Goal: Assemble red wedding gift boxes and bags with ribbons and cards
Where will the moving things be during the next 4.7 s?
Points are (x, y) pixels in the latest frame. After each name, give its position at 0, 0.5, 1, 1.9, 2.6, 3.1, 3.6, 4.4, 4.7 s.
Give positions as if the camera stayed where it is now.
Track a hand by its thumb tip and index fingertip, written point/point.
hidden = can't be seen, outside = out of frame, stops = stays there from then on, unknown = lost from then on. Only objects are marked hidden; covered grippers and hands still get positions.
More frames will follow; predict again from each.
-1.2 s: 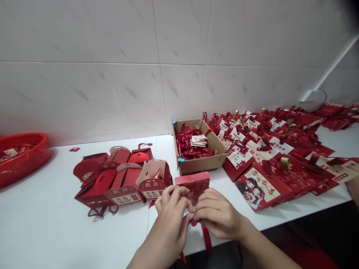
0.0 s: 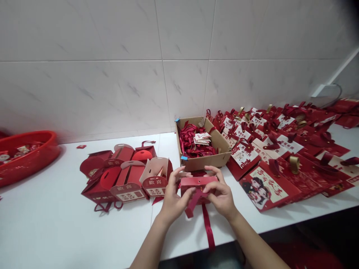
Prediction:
red gift box with ribbon handle: (198, 190) (196, 187) (195, 191) (196, 192) (201, 194) (202, 195) (202, 197) (202, 196) (201, 195)
left hand: (192, 187)/(184, 171) (189, 184)/(187, 174) (190, 186)/(192, 185) (190, 192)/(193, 189) (192, 196)/(199, 189) (195, 192)/(198, 186) (199, 200)/(203, 195) (198, 201)/(196, 204) (200, 198)/(198, 199)
right hand: (203, 190)/(204, 194) (201, 190)/(201, 193) (201, 189)/(199, 190) (202, 188)/(201, 186) (204, 199)/(210, 200) (206, 203)/(212, 204) (206, 202)/(211, 205) (206, 201)/(204, 197) (208, 198)/(201, 193)

